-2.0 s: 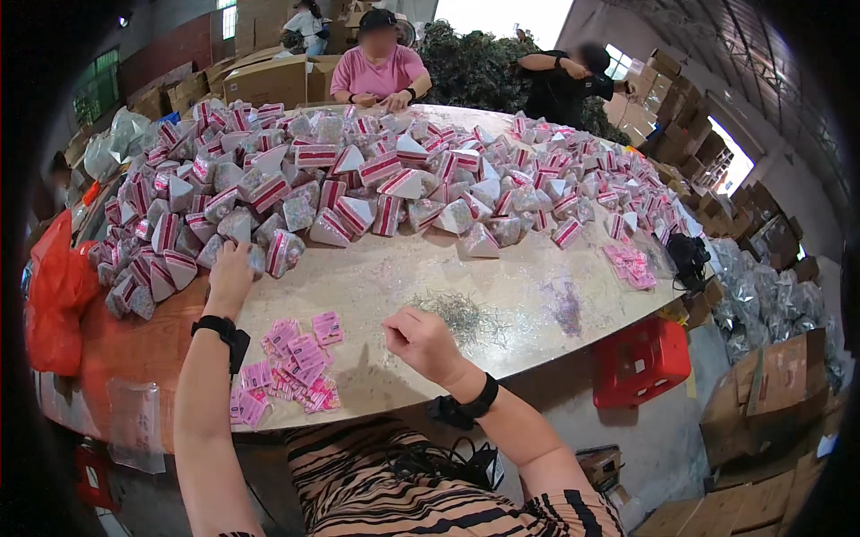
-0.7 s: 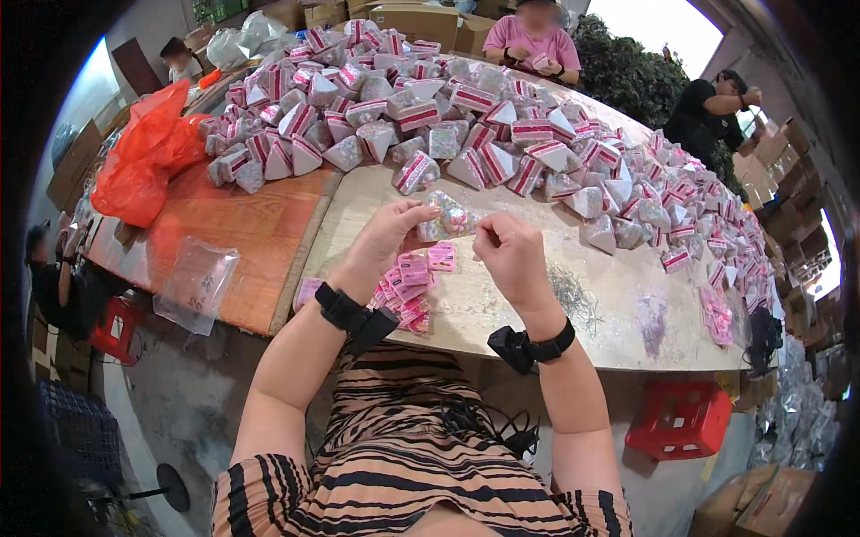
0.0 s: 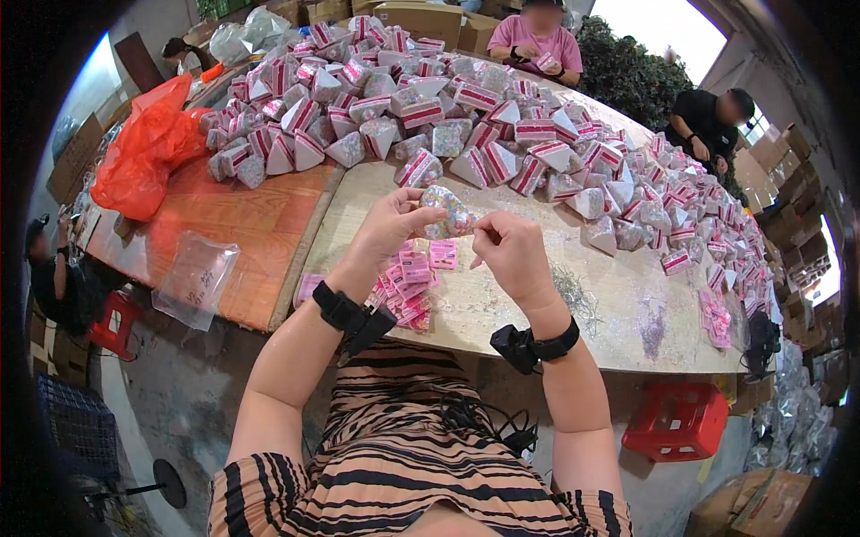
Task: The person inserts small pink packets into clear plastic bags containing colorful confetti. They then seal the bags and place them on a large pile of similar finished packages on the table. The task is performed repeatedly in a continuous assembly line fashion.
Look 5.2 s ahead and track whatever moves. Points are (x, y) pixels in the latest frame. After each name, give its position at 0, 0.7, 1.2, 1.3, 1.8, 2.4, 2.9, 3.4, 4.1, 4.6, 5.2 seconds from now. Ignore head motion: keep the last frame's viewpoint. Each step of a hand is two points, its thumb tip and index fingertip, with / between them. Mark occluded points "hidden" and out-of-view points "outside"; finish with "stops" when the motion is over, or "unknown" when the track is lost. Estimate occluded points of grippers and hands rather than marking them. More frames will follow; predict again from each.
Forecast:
clear pyramid confetti package: (446, 215) (443, 207) (456, 216) (456, 224) (465, 262) hidden hidden hidden hidden hidden hidden
small pink packet: (477, 260) (475, 263) (476, 259) (472, 266) (485, 280) hidden hidden hidden hidden hidden hidden
left hand: (442, 212)/(436, 198) (447, 219)/(435, 187) (452, 219)/(444, 200) (450, 227)/(446, 207) (447, 250)/(451, 241) (450, 278)/(451, 264) (459, 292)/(461, 280) (463, 296)/(465, 285) (438, 262)/(433, 251) (440, 260)/(419, 250) (442, 232)/(438, 231)
right hand: (474, 236)/(478, 234) (479, 235)/(479, 234) (477, 238)/(482, 244) (476, 242)/(482, 248) (460, 283)/(477, 235) (640, 298)/(640, 294) (533, 361)/(549, 334) (527, 369)/(544, 338) (535, 364)/(535, 357) (526, 367)/(528, 361) (559, 310)/(561, 309)

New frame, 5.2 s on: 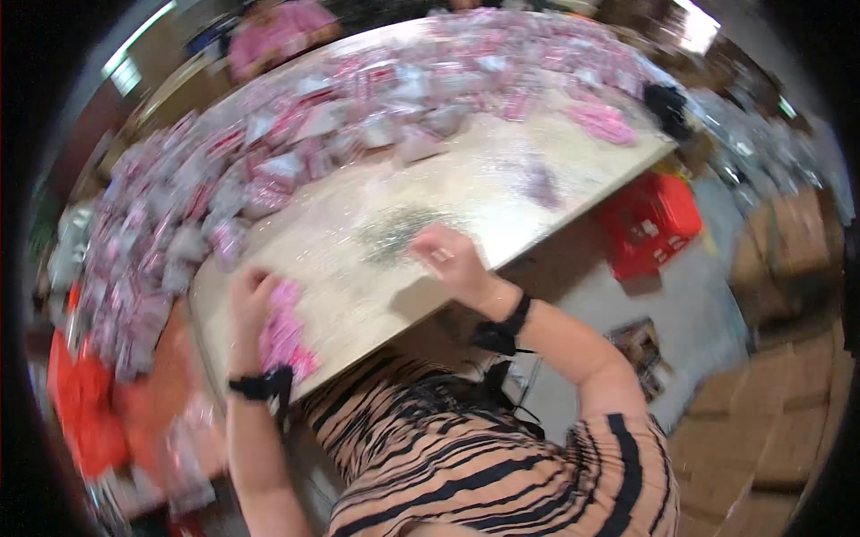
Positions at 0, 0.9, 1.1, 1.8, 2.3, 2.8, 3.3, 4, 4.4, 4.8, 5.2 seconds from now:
clear pyramid confetti package: (227, 240) (227, 240) (227, 240) (227, 240) (227, 240) (227, 240) (227, 240) (227, 240) (233, 234) (232, 230) (256, 255)
small pink packet: (290, 290) (290, 290) (290, 290) (315, 304) (299, 283) (301, 300) (326, 307) (322, 287) (320, 276) (318, 263) hidden
thin silver tie: hidden hidden hidden (304, 288) (286, 270) (291, 275) (306, 296) (306, 296) (317, 259) (293, 257) (270, 256)
left hand: (276, 277)/(274, 278) (311, 336)/(284, 316) (312, 340)/(286, 320) (301, 309)/(288, 297) (281, 279)/(280, 282) (286, 283)/(282, 285) (292, 305)/(295, 279) (304, 297)/(305, 299) (258, 232)/(235, 224) (248, 242)/(222, 224) (265, 275)/(236, 238)
right hand: (413, 253)/(414, 249) (294, 263)/(296, 261) (286, 263)/(288, 262) (312, 277)/(318, 278) (293, 257)/(290, 263) (303, 266)/(300, 269) (313, 288)/(313, 292) (317, 295)/(310, 294) (326, 260)/(325, 260) (312, 252)/(312, 250) (279, 256)/(277, 251)

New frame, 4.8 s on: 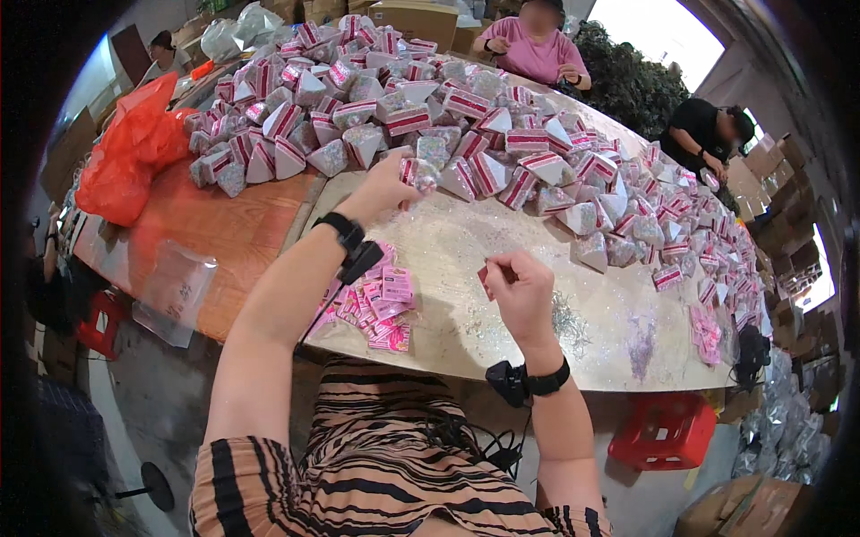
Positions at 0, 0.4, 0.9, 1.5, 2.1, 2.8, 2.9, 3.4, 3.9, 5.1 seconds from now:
clear pyramid confetti package: (418, 175) (445, 225) (443, 228) (439, 225) (440, 232) (435, 235) (438, 240) (443, 249) (443, 249) (581, 288)
small pink packet: (485, 279) hidden hidden hidden hidden (472, 282) (467, 287) (462, 293) (463, 292) (569, 321)
thin silver tie: (474, 258) (465, 241) (470, 245) hidden hidden (463, 253) (465, 262) (475, 265) (478, 260) hidden
left hand: (423, 197)/(412, 161) (439, 246)/(434, 192) (440, 253)/(437, 192) (437, 248)/(433, 188) (437, 254)/(432, 197) (435, 262)/(428, 201) (438, 266)/(435, 205) (442, 277)/(440, 214) (442, 281)/(442, 216) (393, 311)/(389, 263)
right hand: (490, 268)/(490, 266) (473, 250)/(474, 244) (479, 254)/(481, 252) (475, 258)/(479, 254) (473, 261)/(479, 258) (467, 262)/(471, 262) (470, 262)/(473, 265) (471, 275)/(480, 265) (468, 273)/(482, 268) (581, 308)/(565, 300)

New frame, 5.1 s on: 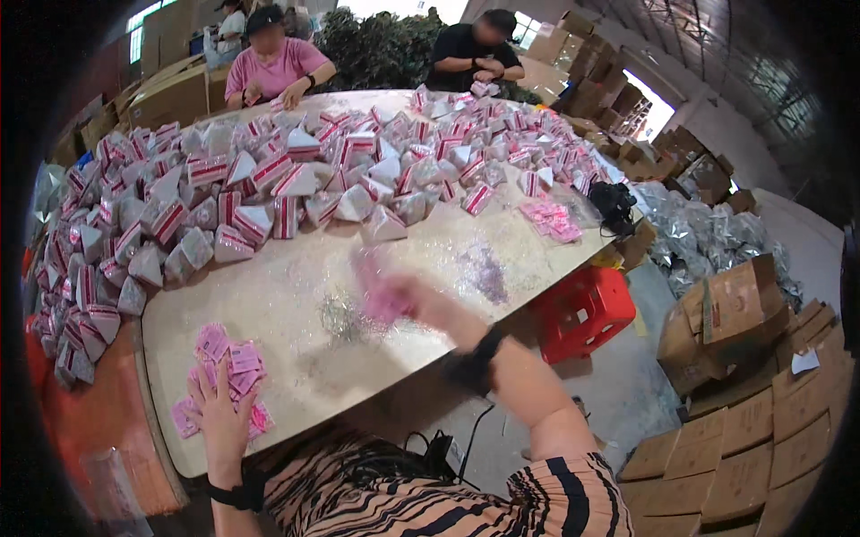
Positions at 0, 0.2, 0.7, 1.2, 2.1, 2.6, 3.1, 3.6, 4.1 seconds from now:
left hand: (250, 400)/(219, 362) (253, 396)/(219, 357) (252, 413)/(225, 374) (261, 418)/(238, 387) (259, 413)/(245, 390) (271, 410)/(258, 389) (253, 415)/(242, 400) (270, 436)/(257, 414) (260, 431)/(248, 421)
right hand: (388, 288)/(372, 289) (570, 147)/(558, 162) (404, 324)/(401, 318) (390, 377)/(389, 345) (391, 369)/(386, 335) (381, 387)/(372, 355) (379, 399)/(366, 390) (357, 377)/(357, 375) (268, 400)/(266, 394)

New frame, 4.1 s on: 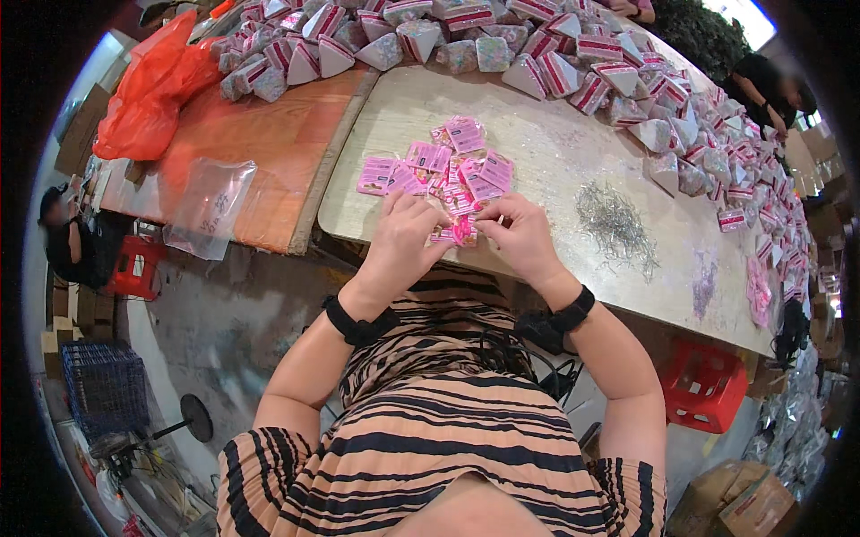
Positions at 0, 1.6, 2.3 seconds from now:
small pink packet: (458, 231) (573, 195) (741, 196)
left hand: (448, 242)/(446, 224) (560, 176)/(552, 170) (663, 166)/(662, 147)
right hand: (479, 223)/(480, 217) (565, 184)/(564, 180) (741, 209)/(738, 204)

